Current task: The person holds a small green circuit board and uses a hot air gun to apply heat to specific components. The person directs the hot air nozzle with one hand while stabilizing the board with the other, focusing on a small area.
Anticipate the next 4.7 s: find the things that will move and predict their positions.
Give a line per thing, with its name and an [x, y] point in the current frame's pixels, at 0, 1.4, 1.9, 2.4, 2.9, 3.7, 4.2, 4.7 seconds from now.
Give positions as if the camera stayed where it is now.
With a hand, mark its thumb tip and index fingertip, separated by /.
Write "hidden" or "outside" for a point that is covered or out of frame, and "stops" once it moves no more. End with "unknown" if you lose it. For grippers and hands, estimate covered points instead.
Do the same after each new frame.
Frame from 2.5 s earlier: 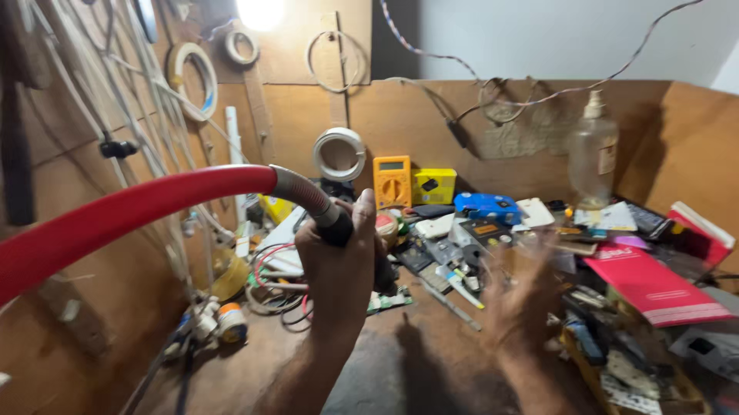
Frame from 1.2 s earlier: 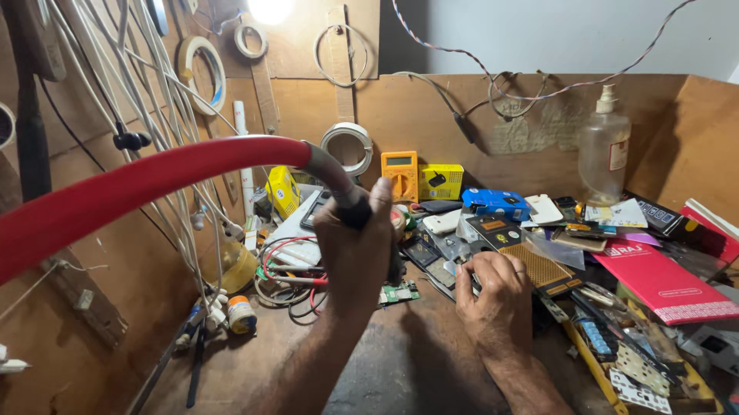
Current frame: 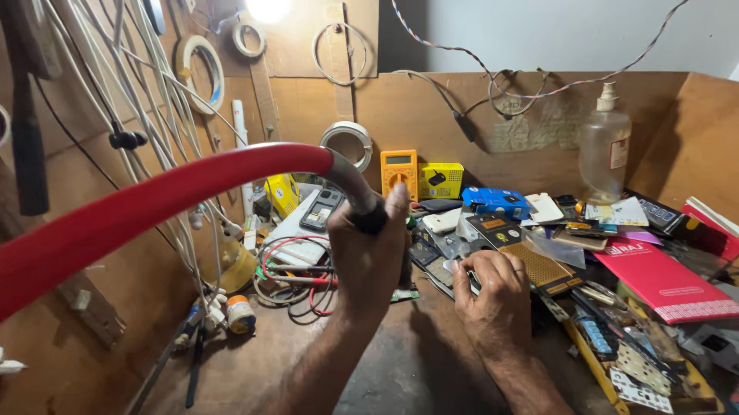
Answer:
hot air gun with black handle and red hose: [373, 221] [376, 206] [379, 208] [368, 208] [366, 211] [356, 211] stops
left hand: [395, 190]/[389, 225] [398, 182]/[392, 212] [407, 179]/[401, 206] [402, 183]/[401, 211] [392, 178]/[387, 210] [381, 183]/[374, 217] stops
right hand: [452, 267]/[464, 268] [456, 265]/[467, 267] [454, 264]/[466, 266] [454, 265]/[466, 266] [455, 265]/[467, 266] [453, 265]/[465, 267] [438, 274]/[451, 248] [452, 268]/[470, 242]

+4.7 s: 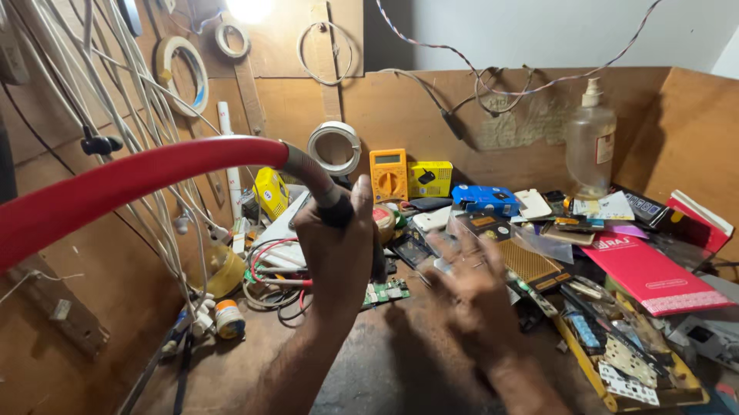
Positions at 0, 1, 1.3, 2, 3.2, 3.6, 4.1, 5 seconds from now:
hot air gun with black handle and red hose: [341, 216] [343, 218] [328, 197] [347, 212] [355, 210] [345, 219] [347, 225] [362, 223]
left hand: [364, 184]/[361, 218] [369, 184]/[369, 219] [360, 159]/[361, 196] [375, 182]/[370, 215] [382, 182]/[381, 212] [374, 186]/[373, 218] [375, 195]/[375, 225] [385, 189]/[383, 222]
right hand: [438, 268]/[455, 242] [535, 274]/[553, 253] [600, 257]/[611, 247] [470, 259]/[475, 251] [442, 262]/[449, 265] [435, 266]/[443, 267] [429, 270]/[439, 275] [430, 275]/[439, 271]

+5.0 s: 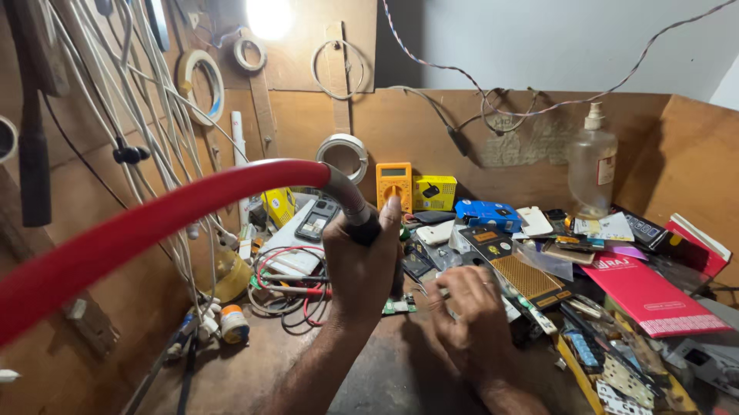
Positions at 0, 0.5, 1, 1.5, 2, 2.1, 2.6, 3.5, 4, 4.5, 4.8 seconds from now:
hot air gun with black handle and red hose: [366, 233] [351, 236] [346, 237] [358, 229] [350, 222] [364, 227] [341, 224] [366, 231] [365, 225] [373, 224] [375, 225]
left hand: [389, 200]/[386, 232] [379, 207]/[381, 238] [377, 208]/[378, 238] [384, 201]/[379, 231] [386, 197]/[384, 229] [393, 199]/[390, 231] [375, 198]/[371, 231] [389, 204]/[386, 239] [398, 203]/[394, 230] [397, 199]/[395, 226] [398, 197]/[391, 228]
right hand: [429, 285]/[438, 281] [438, 276]/[446, 273] [441, 275]/[450, 279] [446, 272]/[453, 277] stops

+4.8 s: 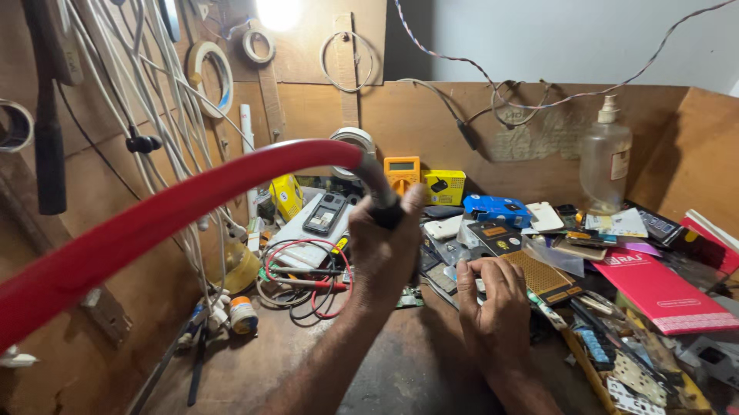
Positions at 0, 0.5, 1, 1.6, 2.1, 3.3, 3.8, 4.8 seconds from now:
hot air gun with black handle and red hose: [389, 218] [358, 223] [342, 223] [359, 223] [375, 220] [376, 224] [368, 219] [369, 227]
left hand: [412, 190]/[405, 222] [382, 194]/[378, 227] [379, 196]/[372, 231] [398, 196]/[395, 230] [400, 196]/[396, 227] [411, 198]/[404, 232] [404, 195]/[399, 225] [405, 197]/[402, 229]

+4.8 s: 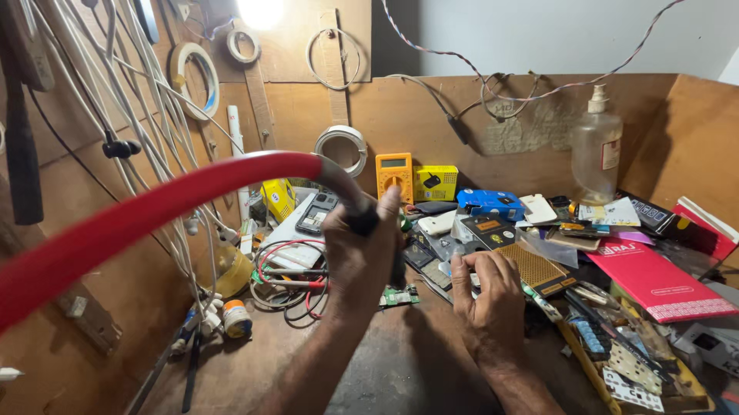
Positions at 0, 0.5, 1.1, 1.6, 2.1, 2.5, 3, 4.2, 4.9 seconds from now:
hot air gun with black handle and red hose: [365, 222] [367, 216] [384, 221] [364, 222] [379, 221] [361, 220] [374, 226] [370, 220] [361, 216]

